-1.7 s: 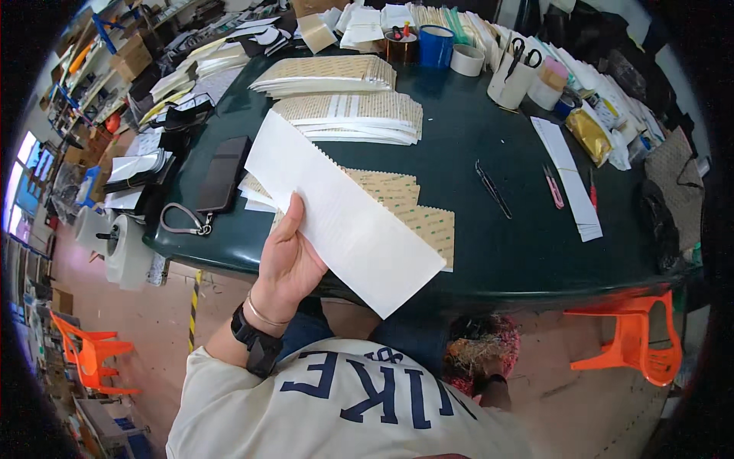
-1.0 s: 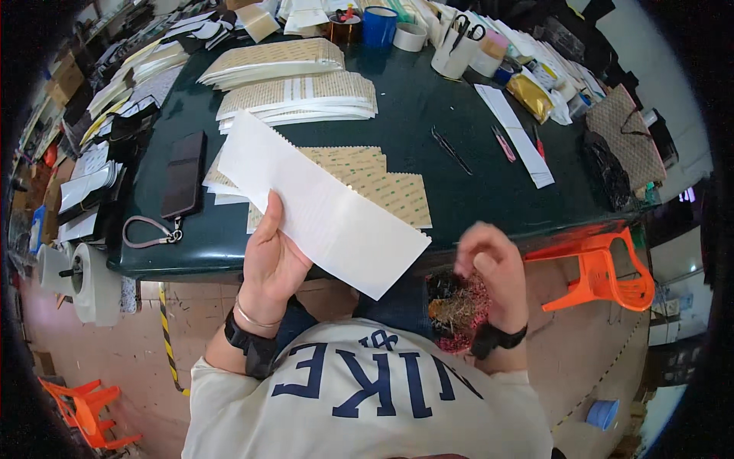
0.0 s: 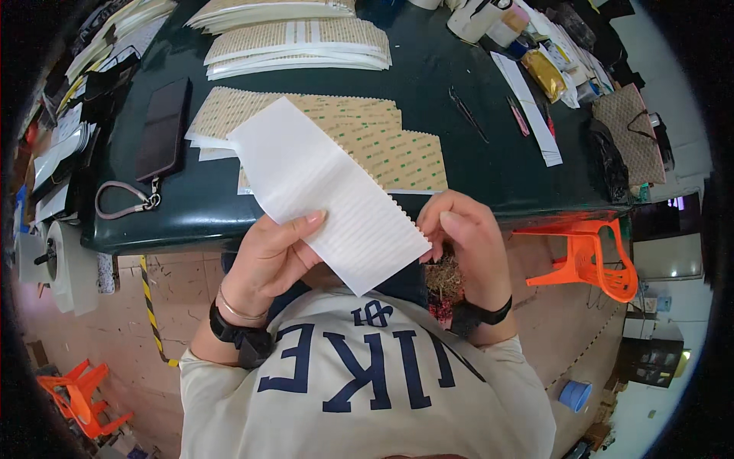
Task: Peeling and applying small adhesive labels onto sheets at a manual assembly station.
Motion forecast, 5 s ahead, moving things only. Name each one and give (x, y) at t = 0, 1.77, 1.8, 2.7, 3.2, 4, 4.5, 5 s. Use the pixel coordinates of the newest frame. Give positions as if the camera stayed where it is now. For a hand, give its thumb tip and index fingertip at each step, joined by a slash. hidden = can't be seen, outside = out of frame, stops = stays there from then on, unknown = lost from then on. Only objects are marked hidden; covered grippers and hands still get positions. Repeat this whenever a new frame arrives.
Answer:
white serrated label sheet: (328, 195) (317, 202) (317, 202) (353, 190) (354, 189) (361, 198) (363, 201) outside
left hand: (317, 213)/(331, 179) (294, 209)/(312, 170) (291, 208)/(310, 168) (334, 199)/(342, 170) (339, 199)/(346, 168) (350, 212)/(360, 182) (300, 176)/(340, 140) (242, 26)/(246, 14)
right hand: (427, 223)/(423, 229) (414, 244)/(412, 247) (417, 245)/(415, 249) (428, 267)/(432, 269) (466, 252)/(462, 252) (430, 211)/(424, 211) (431, 252)/(428, 258) (462, 275)/(466, 279)

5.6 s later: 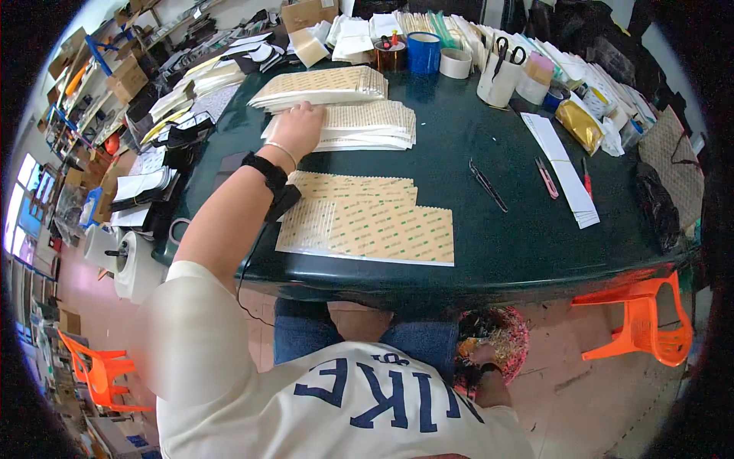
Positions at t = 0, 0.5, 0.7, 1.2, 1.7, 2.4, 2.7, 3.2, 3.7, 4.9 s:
white serrated label sheet: (364, 233) (372, 240) (373, 244) (378, 248) (380, 249) (386, 250) (383, 248) (371, 239) (367, 232) (348, 241)
left hand: (312, 123)/(318, 110) (322, 260)/(332, 225) (329, 277)/(336, 249) (337, 272)/(333, 261) (339, 268)/(335, 259) (355, 264)/(350, 255) (349, 265)/(346, 256) (335, 264)/(335, 255) (327, 268)/(325, 254) (310, 276)/(311, 267)
right hand: (474, 348)/(478, 347) (530, 297)/(529, 296) (402, 262)/(403, 257) (362, 280)/(362, 272) (383, 273)/(387, 265) (410, 266)/(423, 251) (430, 262)/(435, 253) (371, 268)/(391, 251) (404, 257)/(417, 248) (345, 260)/(352, 250)

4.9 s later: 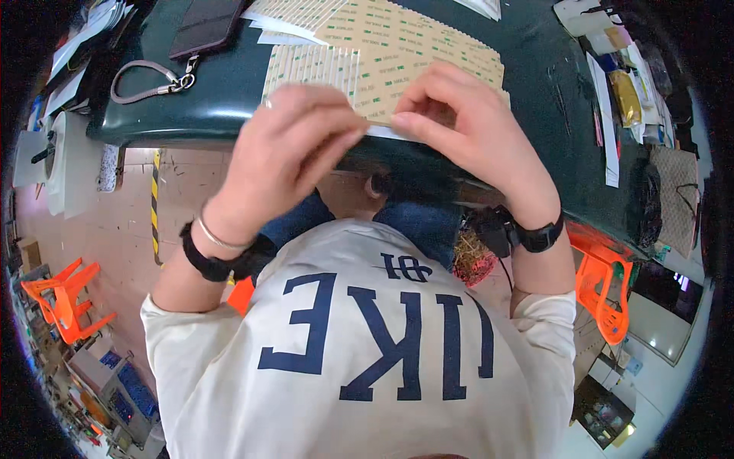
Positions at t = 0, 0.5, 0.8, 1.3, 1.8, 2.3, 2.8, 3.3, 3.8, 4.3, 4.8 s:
white serrated label sheet: (373, 95) (305, 87) (298, 81) (302, 69) (327, 86) (384, 95) (347, 84) (343, 86) (339, 85) (335, 85) (332, 88)
tan green-printed backing film: (388, 90) (388, 90) (388, 90) (388, 90) (388, 90) (388, 90) (362, 85) (358, 82) stops
left hand: (353, 138)/(360, 125) (415, 130)/(410, 110) (412, 129)/(407, 114) (416, 136)/(406, 117) (450, 138)/(445, 123) (380, 148)/(387, 128) (351, 166)/(379, 137) (362, 170)/(388, 142) (359, 173)/(386, 148) (359, 179)/(385, 148) (351, 180)/(385, 148)
right hand: (405, 123)/(413, 111) (447, 140)/(457, 125) (442, 137)/(452, 124) (462, 140)/(471, 131) (472, 146)/(482, 137) (476, 138)/(480, 130) (379, 113)/(385, 105) (376, 117)/(383, 111) (374, 116)/(378, 108) (379, 114)/(382, 108) (377, 112)/(376, 101)

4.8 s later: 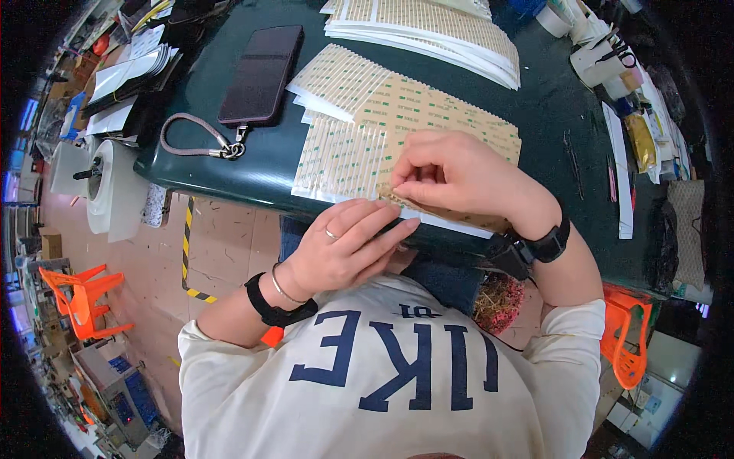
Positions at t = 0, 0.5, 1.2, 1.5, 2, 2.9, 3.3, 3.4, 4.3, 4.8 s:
tan green-printed backing film: (390, 161) (393, 151) (402, 176) (395, 163) (393, 158) (403, 162) (402, 160) (405, 159) (408, 164) (408, 164)
left hand: (381, 248)/(411, 225) (380, 245)/(409, 226) (388, 246)/(409, 221) (385, 242)/(413, 221) (395, 243)/(420, 221) (408, 248)/(436, 227) (410, 250)/(437, 228) (410, 251)/(436, 229) (415, 257)/(447, 234) (418, 257)/(446, 234)
right hand: (405, 194)/(405, 183) (393, 187)/(398, 179) (402, 164)/(408, 155) (411, 196)/(416, 189) (412, 186)/(415, 176) (425, 202)/(431, 194) (429, 196)/(433, 188) (431, 186)/(437, 178) (441, 204)/(446, 198) (444, 199)/(449, 193)

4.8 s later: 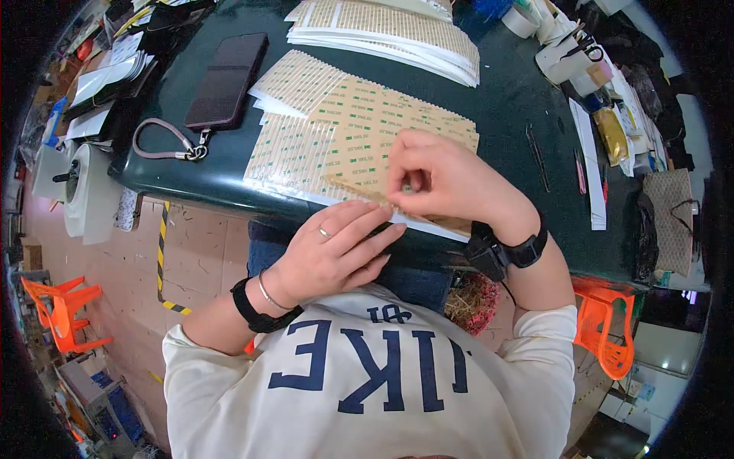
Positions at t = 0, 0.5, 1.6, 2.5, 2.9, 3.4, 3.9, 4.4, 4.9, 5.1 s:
white serrated label sheet: (325, 164) (326, 164) (327, 166) (336, 179) (347, 187) (348, 192) (355, 193) stops
tan green-printed backing film: (365, 164) (375, 167) (383, 167) (384, 162) (394, 170) (388, 173) (390, 171) stops
left hand: (377, 255)/(402, 229) (377, 250)/(410, 231) (384, 253)/(415, 229) (404, 259)/(434, 235) (407, 256)/(435, 231) (417, 259)/(451, 239) (414, 258)/(448, 238) (416, 261)/(449, 238) (420, 258)/(450, 230) (421, 258)/(450, 230)
right hand: (399, 195)/(404, 189) (412, 210)/(417, 204) (424, 207)/(425, 197) (427, 198)/(430, 190) (445, 220)/(448, 212) (447, 210)/(447, 203) (444, 213)/(444, 206) (449, 210)/(449, 202) (451, 220)/(450, 212) (454, 213)/(454, 206)

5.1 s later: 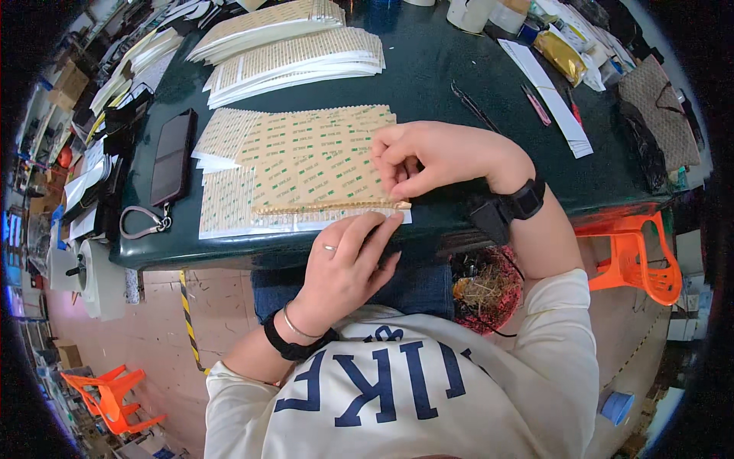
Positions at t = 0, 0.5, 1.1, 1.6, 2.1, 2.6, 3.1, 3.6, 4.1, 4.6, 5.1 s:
white serrated label sheet: (298, 216) (301, 216) (303, 212) (273, 221) (287, 214) (293, 202) (318, 217) (248, 112) (291, 121) (329, 130) (313, 157)
tan green-printed backing film: (323, 184) (324, 186) (327, 178) (322, 189) (336, 169) (484, 32) (487, 236) (477, 288) hidden hidden hidden
left hand: (389, 256)/(399, 218) (388, 254)/(404, 218) (391, 257)/(407, 219) (362, 257)/(408, 228) (366, 300)/(418, 235) (371, 290)/(414, 224) (328, 264)/(326, 198) (202, 128)/(240, 87) unknown
right hand: (398, 200)/(398, 193) (405, 209)/(401, 198) (389, 169)/(390, 161) (378, 201)/(374, 195) (355, 121)/(358, 112) outside (518, 303)/(515, 301) (478, 297)/(473, 299) (502, 290)/(496, 295) (565, 254)/(553, 259) (356, 161)/(370, 151)

